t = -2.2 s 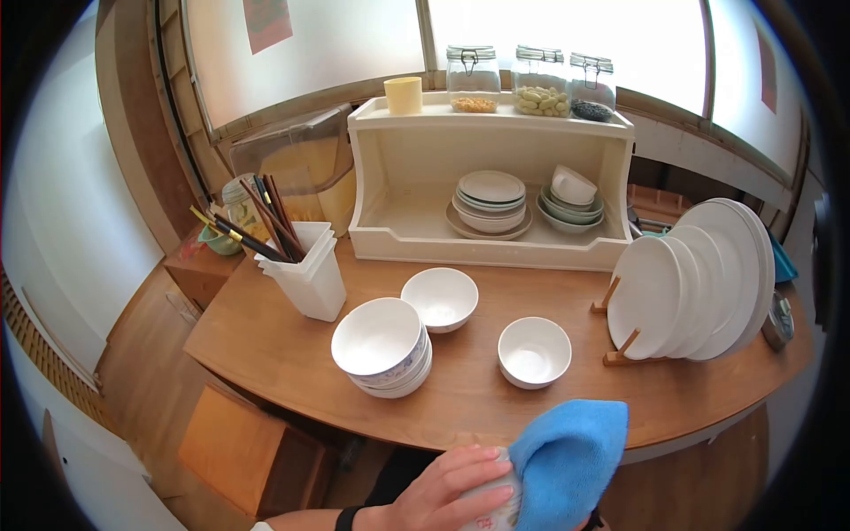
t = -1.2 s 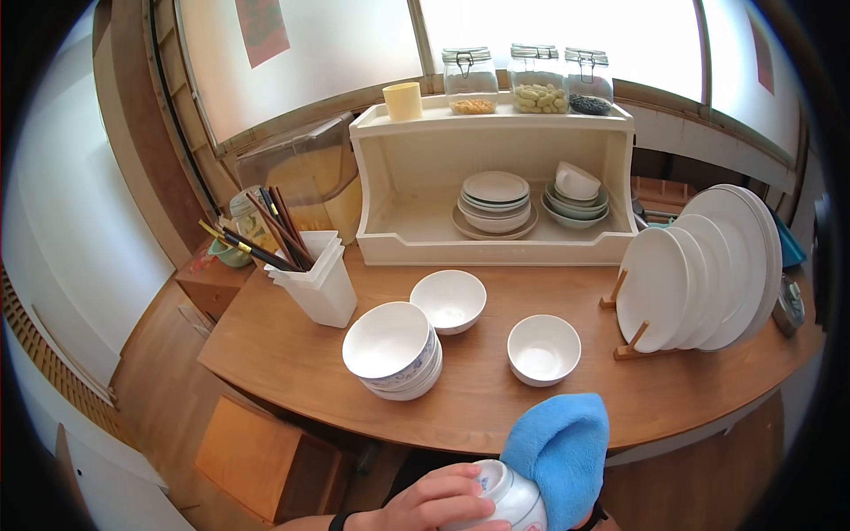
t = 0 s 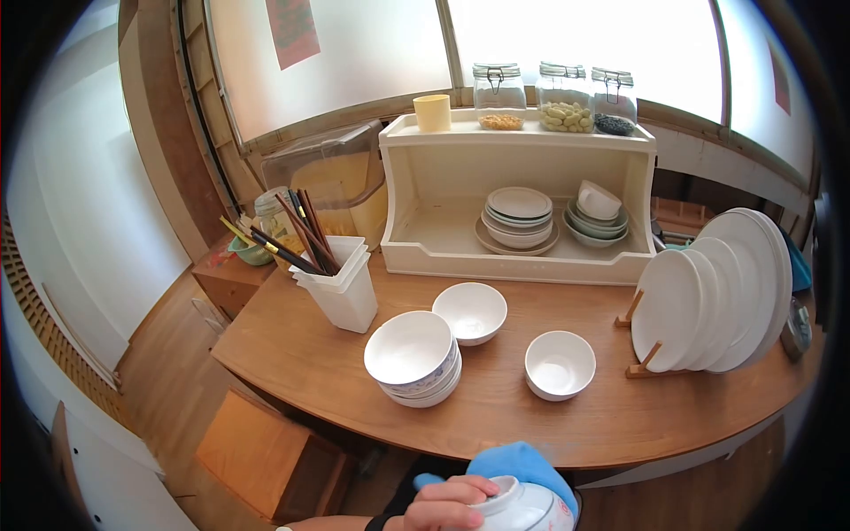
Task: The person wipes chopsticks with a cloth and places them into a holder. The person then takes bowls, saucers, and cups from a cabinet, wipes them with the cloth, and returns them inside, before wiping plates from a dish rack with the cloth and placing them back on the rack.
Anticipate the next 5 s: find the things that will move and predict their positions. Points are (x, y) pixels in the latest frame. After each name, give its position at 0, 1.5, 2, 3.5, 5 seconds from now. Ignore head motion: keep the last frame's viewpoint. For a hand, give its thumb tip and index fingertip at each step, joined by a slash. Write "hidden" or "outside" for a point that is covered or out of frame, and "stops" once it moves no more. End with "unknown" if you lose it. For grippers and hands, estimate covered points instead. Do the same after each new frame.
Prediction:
blue cloth: (518, 467) (601, 463) (594, 466) (596, 473) (601, 447)
white bowl with colorful print: (521, 510) (404, 341) (401, 343) (409, 340) (409, 340)
white bowl with small gray motif: (469, 313) (469, 313) (469, 313) (469, 313) (560, 457)
left hand: outside (378, 319)/(377, 323) (376, 321)/(381, 334) (461, 282)/(447, 273) (504, 466)/(537, 442)
right hand: (455, 514)/(457, 494) (574, 453)/(581, 446) (557, 461)/(565, 450) (555, 474)/(561, 466) (536, 474)/(572, 436)

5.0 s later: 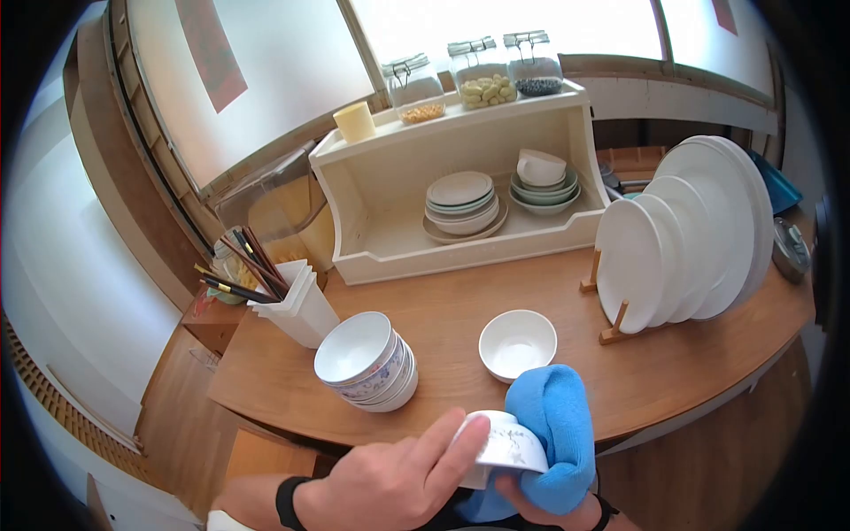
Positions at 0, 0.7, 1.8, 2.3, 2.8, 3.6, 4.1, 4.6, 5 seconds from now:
blue cloth: (555, 431) (375, 460) (519, 440) (515, 443) (517, 453) (496, 454) (593, 425) (509, 523) (490, 523)
white bowl with small gray motif: (502, 449) (507, 487) (460, 502) (450, 507) (455, 513) (441, 479) (473, 459) (463, 485) (460, 476)
left hand: (445, 462)/(469, 435) outside outside/(410, 530) outside/(396, 522) outside (423, 502)/(406, 465) (421, 446)/(454, 424) outside/(419, 456) (463, 517)/(431, 450)
right hand: (488, 466)/(516, 424) (308, 433)/(300, 369) (493, 518)/(473, 486) (493, 458)/(469, 427) (485, 477)/(475, 430) (456, 466)/(465, 440) (588, 451)/(585, 419) (456, 512)/(453, 461) (451, 515)/(443, 484)

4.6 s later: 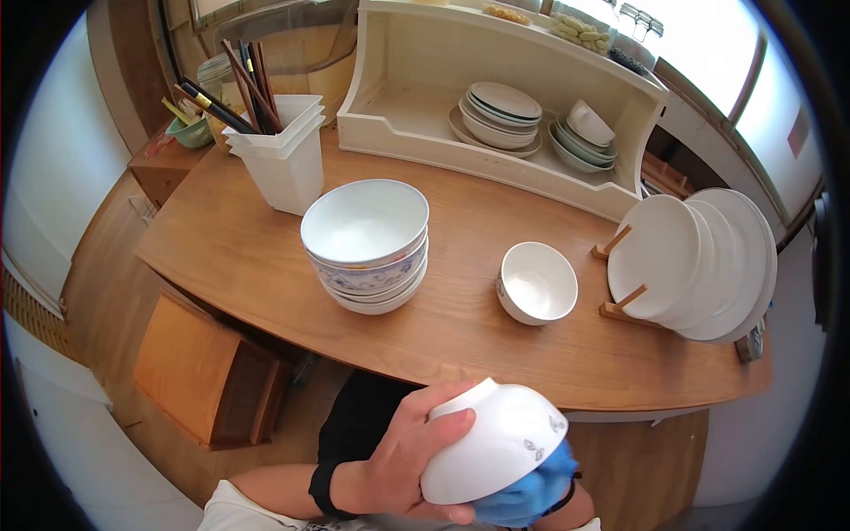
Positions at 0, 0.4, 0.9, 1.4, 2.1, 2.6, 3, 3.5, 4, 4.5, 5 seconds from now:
blue cloth: (531, 491) (491, 484) (482, 511) (579, 428) (635, 343) (615, 296) (606, 346) (579, 360) stops
white bowl with small gray motif: (494, 442) (476, 426) (483, 455) (346, 181) (359, 206) (373, 212) stops
small white bowl with blue flowers: (537, 283) (537, 283) (537, 283) (537, 283) (537, 283) (537, 283) (537, 283) (537, 283) (520, 270) (423, 126) (348, 200)
left hand: (483, 512)/(470, 404) (482, 480)/(473, 393) (480, 496)/(497, 431) (234, 135)/(275, 112) (316, 161)/(336, 179) (327, 168)/(346, 184) (318, 171)/(341, 188) (262, 244)/(300, 224) (300, 269)/(310, 243) (304, 267)/(310, 248) (300, 267)/(309, 251)
right hand: (471, 473)/(458, 403) (441, 469)/(438, 429) (468, 503)/(461, 459) (553, 461)/(559, 419) (618, 368)/(623, 352) (595, 315)/(595, 315) (579, 303)/(589, 294) (599, 315)/(607, 273) (512, 308)/(519, 228) (397, 200)/(401, 67) (326, 255)/(336, 150)

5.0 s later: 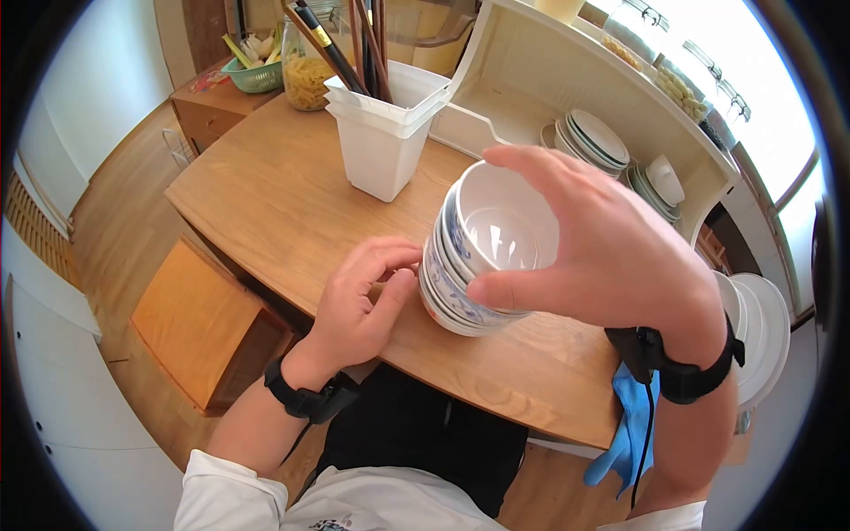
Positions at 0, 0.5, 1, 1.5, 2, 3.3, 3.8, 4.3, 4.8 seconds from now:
small white bowl with blue flowers: (502, 223) (511, 236) (517, 229) (575, 59) (527, 68) (520, 66) stops
stack of patterned white bowls: (456, 299) (456, 299) (483, 306) (556, 110) (513, 106) (504, 102) stops
large beige plate: (550, 137) (550, 137) (550, 137) (550, 137) (550, 137) (550, 137) (635, 124) (631, 120) (679, 114)
left hand: (409, 274)/(421, 257) (412, 281)/(414, 247) (465, 208)/(478, 229) (542, 22)/(543, 59) (488, 48)/(502, 65) (573, 106)/(541, 115) (582, 108)/(551, 122) (574, 115)/(557, 122) (576, 99)/(559, 109)
right hand: (493, 289)/(507, 165) (551, 234)/(557, 168) (573, 229)/(527, 232) (602, 52)/(567, 84) (540, 59)/(523, 84) (638, 134)/(641, 145) (629, 138)/(618, 159) (626, 130)/(621, 149) (655, 113)/(633, 131)

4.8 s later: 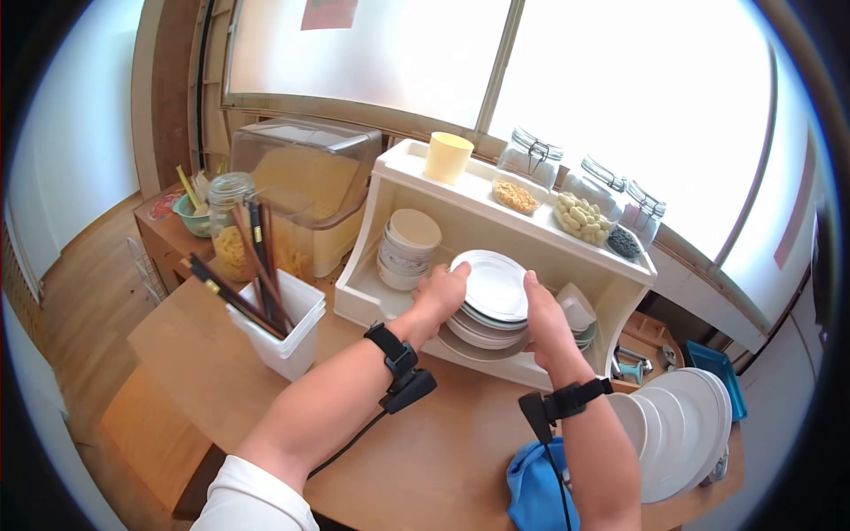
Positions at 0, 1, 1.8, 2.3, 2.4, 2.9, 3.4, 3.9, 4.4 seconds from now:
blue cloth: (539, 486) (539, 486) (539, 486) (539, 486) (539, 486) (539, 486) (535, 486) (602, 441) (412, 357)
stack of small plates and saucers: (490, 296) (460, 408) (446, 400) (434, 487) (440, 518) (476, 518) outside stops
large beige plate: (482, 345) (448, 477) (494, 446) (494, 446) (494, 446) (494, 446) (494, 446) (457, 409) (626, 466)
left hand: (458, 267)/(449, 272) (431, 368)/(431, 365) (425, 383)/(423, 365) (397, 471)/(400, 429) (406, 498)/(410, 458) (444, 507)/(435, 460) (379, 405)/(360, 372) (376, 364)/(384, 356) (397, 395)/(417, 339)
right hand: (532, 272)/(520, 284) (496, 406)/(493, 393) (470, 379)/(473, 382) (455, 504)/(465, 449) outside/(468, 482) outside/(502, 499) outside/(556, 502) (630, 478)/(661, 446) (475, 438)/(458, 421)

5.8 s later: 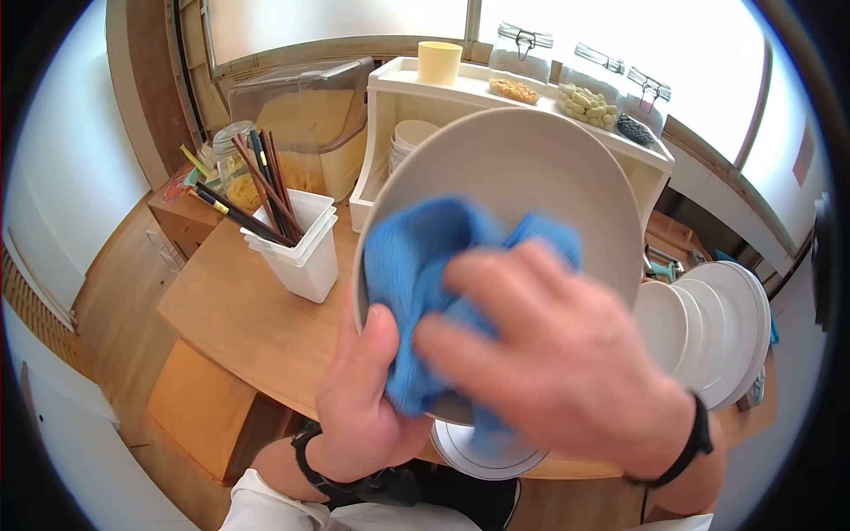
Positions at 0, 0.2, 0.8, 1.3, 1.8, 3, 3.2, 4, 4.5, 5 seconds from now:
blue cloth: (438, 285) (460, 276) (500, 213) (589, 232) (625, 244) (641, 325) (586, 342) (631, 351) (625, 157) (596, 239)
large beige plate: (502, 246) (456, 268) (450, 293) (409, 237) (495, 244) (556, 96) (509, 58) (513, 185) (462, 198) (623, 139)
left hand: (339, 304)/(403, 263) (335, 304)/(403, 260) (318, 348)/(386, 284) (312, 355)/(360, 286) (344, 351)/(401, 267) (372, 244)/(416, 162) (398, 279)/(450, 173) (321, 283)/(418, 206) (339, 232)/(414, 194) (306, 294)/(404, 219)
right hand: (507, 331)/(482, 309) (512, 348)/(490, 326) (542, 263)/(535, 216) (579, 282)/(604, 231) (595, 244)/(620, 147) (681, 196)/(646, 184) (670, 216)/(631, 189) (647, 246)/(615, 235) (607, 296)/(618, 249) (490, 369)/(468, 349)

